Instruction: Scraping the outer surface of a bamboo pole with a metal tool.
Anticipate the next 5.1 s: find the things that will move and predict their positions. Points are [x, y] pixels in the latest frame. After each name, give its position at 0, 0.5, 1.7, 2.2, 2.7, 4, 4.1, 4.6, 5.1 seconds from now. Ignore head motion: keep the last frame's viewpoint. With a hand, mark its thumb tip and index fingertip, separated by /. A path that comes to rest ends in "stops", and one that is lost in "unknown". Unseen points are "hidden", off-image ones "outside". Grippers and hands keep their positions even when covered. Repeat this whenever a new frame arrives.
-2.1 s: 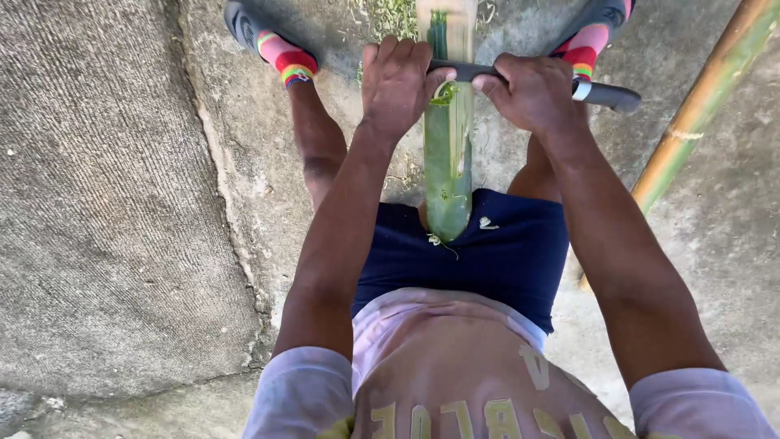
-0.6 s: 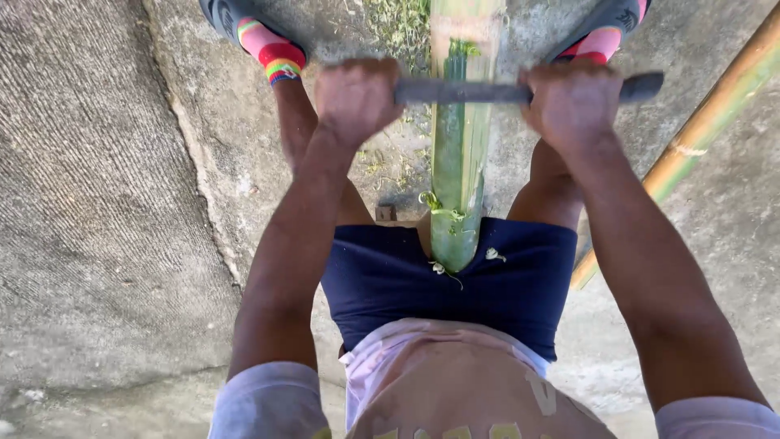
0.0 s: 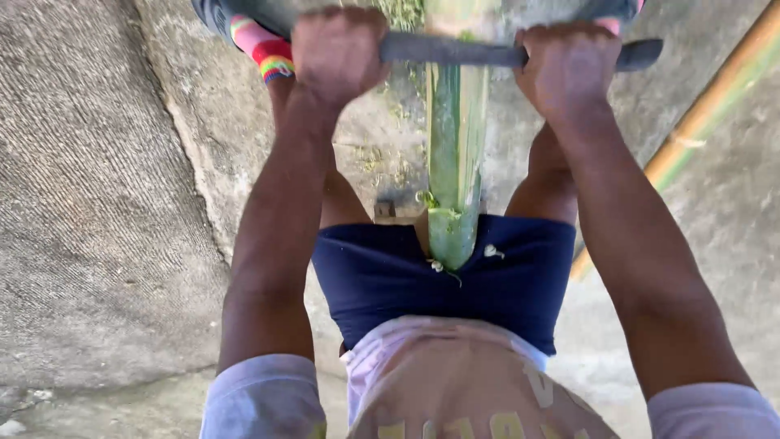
long metal scraping knife: [487, 55] [486, 71] [478, 74] [472, 103] [480, 50] [481, 134] [482, 119] [482, 149] [487, 45]
left hand: [388, 62]/[377, 48] [381, 57]/[372, 52] [382, 61]/[371, 59] [380, 73]/[370, 75] [379, 47]/[370, 47] [394, 129]/[386, 130] [392, 108]/[384, 109] [396, 127]/[387, 134] [389, 48]/[378, 53]
right hand: [523, 68]/[525, 60] [520, 74]/[524, 74] [510, 67]/[515, 75] [508, 78]/[511, 89] [512, 53]/[511, 58] [509, 124]/[512, 131] [512, 106]/[514, 115] [512, 127]/[516, 137] [525, 52]/[527, 60]

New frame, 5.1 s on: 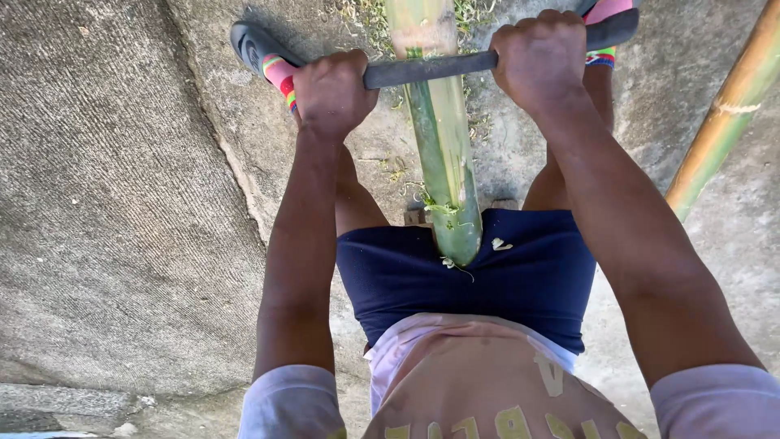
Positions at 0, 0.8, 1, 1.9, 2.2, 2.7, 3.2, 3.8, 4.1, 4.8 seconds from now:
long metal scraping knife: [466, 63] [472, 138] [474, 159] [484, 149] [475, 77] [474, 92] [472, 65] [473, 82] [472, 111] [495, 233]
left hand: [372, 83]/[362, 90] [386, 134]/[378, 136] [393, 158]/[384, 160] [410, 150]/[403, 149] [392, 80]/[384, 82] [392, 92]/[385, 93] [384, 65]/[377, 64] [400, 84]/[392, 86] [395, 105]/[388, 108] [417, 233]/[410, 233]
right hand: [507, 62]/[511, 70] [506, 119]/[505, 124] [501, 134]/[516, 149] [498, 132]/[515, 147] [500, 74]/[504, 87] [497, 77]/[512, 90] [501, 51]/[515, 67] [496, 73]/[511, 90] [497, 91]/[512, 105] [533, 217]/[528, 217]

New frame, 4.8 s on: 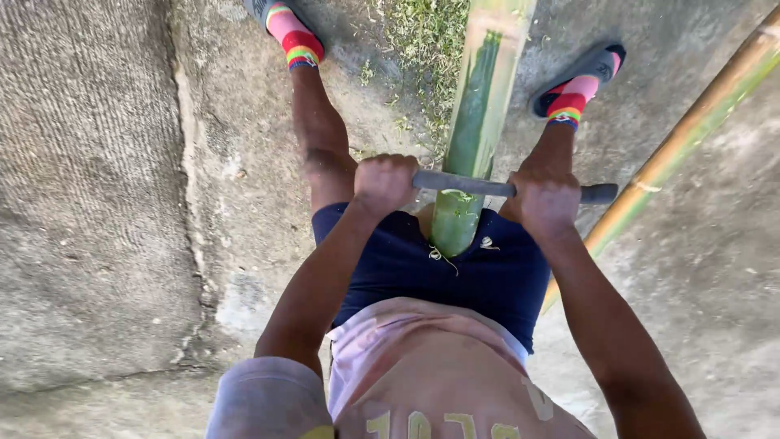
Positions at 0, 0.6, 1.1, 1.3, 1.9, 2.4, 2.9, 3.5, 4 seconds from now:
long metal scraping knife: [485, 188] [514, 83] [503, 140] [492, 204] [494, 137] [498, 90] [505, 118] [507, 87] [510, 100]
left hand: [412, 170]/[406, 168] [434, 70]/[429, 71] [435, 118]/[422, 125] [422, 193]/[417, 186] [412, 127]/[411, 123] [420, 86]/[413, 83] [428, 97]/[416, 106] [425, 63]/[419, 63] [428, 64]/[424, 71]
right hand: [520, 183]/[516, 181] [559, 77]/[561, 85] [538, 138]/[545, 137] [524, 205]/[536, 191] [543, 144]/[553, 134] [562, 113]/[566, 109] [560, 120]/[574, 126] [578, 87]/[581, 90] [578, 108]/[588, 111]

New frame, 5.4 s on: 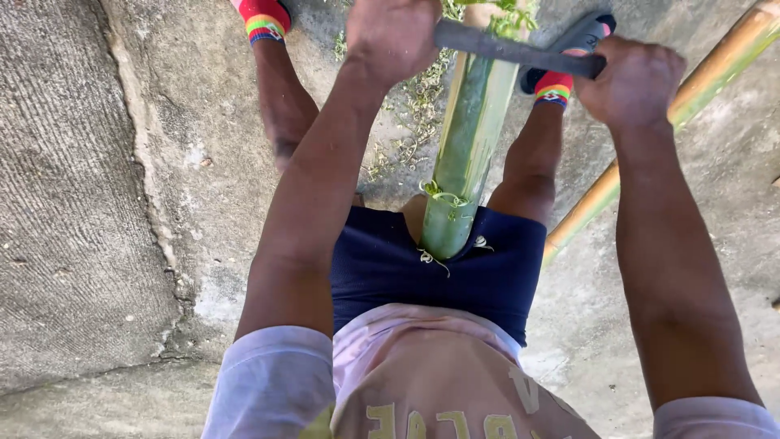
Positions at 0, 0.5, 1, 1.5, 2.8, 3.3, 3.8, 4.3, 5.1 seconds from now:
long metal scraping knife: [514, 52] [512, 68] [551, 19] [523, 113] [542, 48] [521, 128] [522, 105] [548, 36] [542, 51]
left hand: [425, 38]/[427, 28] [429, 36]/[425, 37] outside/[420, 3] [462, 122]/[434, 84] [491, 51]/[439, 18] [472, 127]/[429, 104] [477, 101]/[434, 71] [504, 34]/outside [494, 50]/[444, 14]
right hand: [577, 56]/[598, 73] [581, 71]/[597, 77] [563, 51]/[594, 26] [504, 130]/[540, 117] [536, 75]/[562, 60] [507, 142]/[535, 134] [509, 114]/[548, 110] [536, 57]/[573, 57] [521, 76]/[559, 77]

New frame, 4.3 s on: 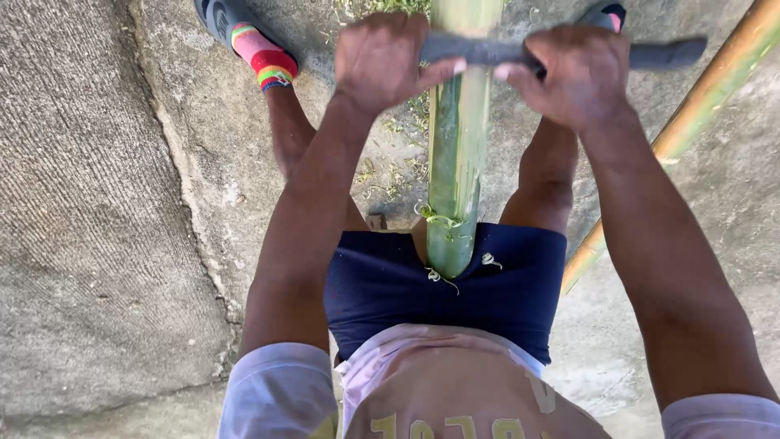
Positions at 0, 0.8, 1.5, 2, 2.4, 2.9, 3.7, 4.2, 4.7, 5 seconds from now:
long metal scraping knife: [514, 55] [514, 68] [506, 84] [507, 180] [495, 236] [511, 74] [490, 83] [487, 197] [501, 38] [499, 86]
left hand: [467, 63]/[428, 17] [465, 77]/[413, 53] [466, 91]/[424, 59] [470, 194]/[433, 167] [456, 247]/[422, 210] [444, 71]/[417, 65] [452, 92]/[415, 72] [447, 199]/[416, 188] [459, 37]/outside [459, 88]/[421, 65]
right hand: [507, 76]/[549, 67] [499, 95]/[541, 87] [492, 101]/[532, 92] [496, 191]/[525, 183] [482, 244]/[508, 233] [499, 85]/[525, 84] [485, 99]/[521, 103] [471, 197]/[502, 200] [489, 49]/[520, 53] [480, 90]/[511, 98]

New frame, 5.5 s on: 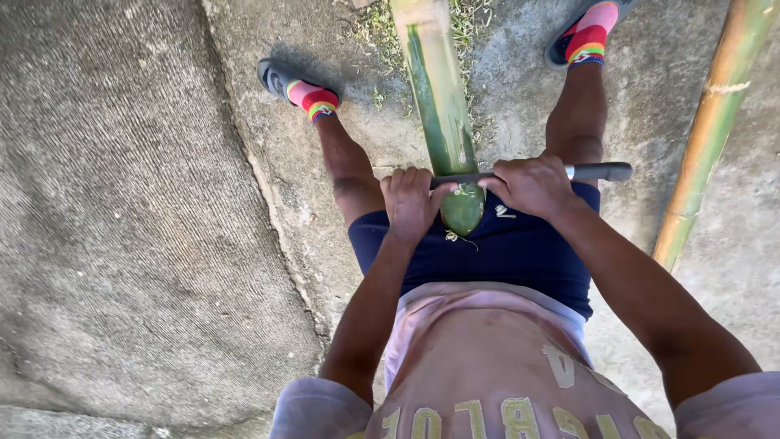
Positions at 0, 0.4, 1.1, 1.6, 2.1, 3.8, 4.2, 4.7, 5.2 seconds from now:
long metal scraping knife: [502, 177] [489, 38] [491, 30] [521, 159] [489, 66] [458, 6] [477, 65] [484, 95] outside
left hand: [456, 183]/[428, 178] [442, 48]/[414, 44] [447, 37]/[416, 35] [473, 164]/[444, 161] [440, 79]/[408, 82] unknown
right hand: [479, 178]/[504, 176] [466, 45]/[499, 47] [469, 37]/[497, 40] [497, 162]/[518, 161] [462, 74]/[494, 75] [459, 16]/[474, 14] [465, 74]/[499, 81] [473, 103]/[498, 108] [463, 11]/[473, 6]

